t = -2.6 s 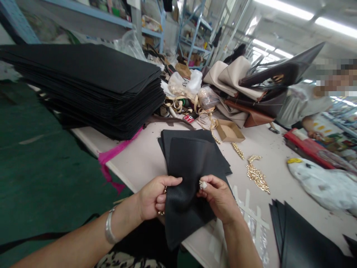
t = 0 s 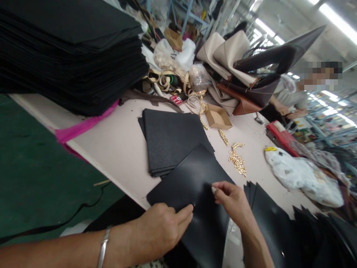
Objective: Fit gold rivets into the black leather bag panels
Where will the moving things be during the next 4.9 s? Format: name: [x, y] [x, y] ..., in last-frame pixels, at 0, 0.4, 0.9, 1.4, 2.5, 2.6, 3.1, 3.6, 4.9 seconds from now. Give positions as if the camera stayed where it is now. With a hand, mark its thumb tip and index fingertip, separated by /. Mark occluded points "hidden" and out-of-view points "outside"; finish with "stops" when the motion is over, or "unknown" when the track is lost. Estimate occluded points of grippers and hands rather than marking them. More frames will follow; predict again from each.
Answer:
black leather panel: [192, 199] [195, 195] [196, 194] [195, 194] [193, 198] [192, 195] [189, 198] [273, 235] [273, 235]
handful of gold rivet backs: hidden hidden hidden hidden hidden hidden [178, 252] [192, 225] [181, 210]
gold rivet: [213, 186] [195, 206] [195, 207] [196, 210] [194, 213] [193, 211] [193, 209] [290, 261] hidden
left hand: [180, 230]/[192, 218] [180, 229]/[194, 216] [180, 231]/[193, 217] [180, 232]/[192, 220] [179, 231]/[191, 222] [178, 231]/[191, 223] [183, 240]/[197, 243] [194, 231]/[197, 240] [177, 216]/[183, 225]
right hand: [214, 187]/[211, 187] [196, 209]/[192, 208] [198, 206]/[194, 211] [200, 206]/[198, 208] [197, 208]/[199, 206] [195, 207]/[198, 203] [230, 211]/[230, 199] [301, 252]/[297, 238] [190, 217]/[181, 207]

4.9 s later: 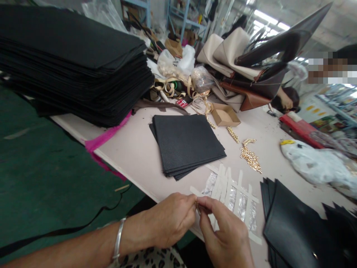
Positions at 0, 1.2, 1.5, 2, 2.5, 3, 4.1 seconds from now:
black leather panel: [187, 141] [187, 141] [187, 141] [187, 141] [182, 141] [181, 141] [182, 152]
handful of gold rivet backs: [197, 206] [170, 173] [169, 171] [166, 170] [140, 151] [144, 146] [152, 148]
left hand: [193, 212]/[200, 220] [169, 176]/[169, 190] [167, 172]/[173, 184] [166, 168]/[169, 182] [149, 150]/[152, 146] [156, 143]/[154, 140] [168, 155]/[167, 155]
right hand: [207, 212]/[197, 203] [175, 178]/[173, 175] [173, 175]/[168, 171] [173, 173]/[173, 177] [181, 139]/[183, 141] [185, 147]/[185, 149] [187, 156]/[188, 157]

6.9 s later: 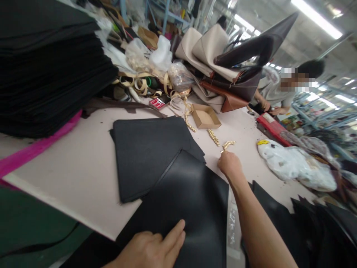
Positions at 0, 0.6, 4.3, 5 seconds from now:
black leather panel: [181, 208] [181, 219] hidden hidden
handful of gold rivet backs: hidden hidden [97, 185] [115, 158]
left hand: [163, 252]/[183, 236] [169, 267]/[184, 242] [110, 183]/[114, 168] [131, 155]/[133, 155]
right hand: [224, 159]/[222, 158] [210, 183]/[209, 182] [156, 161]/[160, 157] [155, 150]/[157, 150]

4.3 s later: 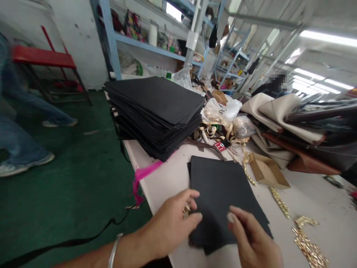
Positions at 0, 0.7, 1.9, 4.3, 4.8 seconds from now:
black leather panel: [223, 197] [222, 200] [216, 235] outside outside
handful of gold rivet backs: [186, 211] [198, 191] hidden hidden hidden
left hand: [196, 214]/[198, 200] [212, 195]/[209, 193] [204, 218]/[186, 218] outside unknown
right hand: [232, 211]/[230, 205] [223, 194]/[221, 193] [211, 225]/[210, 226] unknown

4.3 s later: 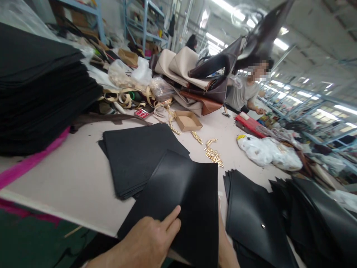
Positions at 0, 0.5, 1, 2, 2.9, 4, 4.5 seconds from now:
black leather panel: [178, 205] [178, 201] [177, 198] [177, 204] [174, 200] [172, 200] [190, 206]
gold rivet: hidden hidden hidden [206, 162] [179, 217] [179, 215] [186, 215]

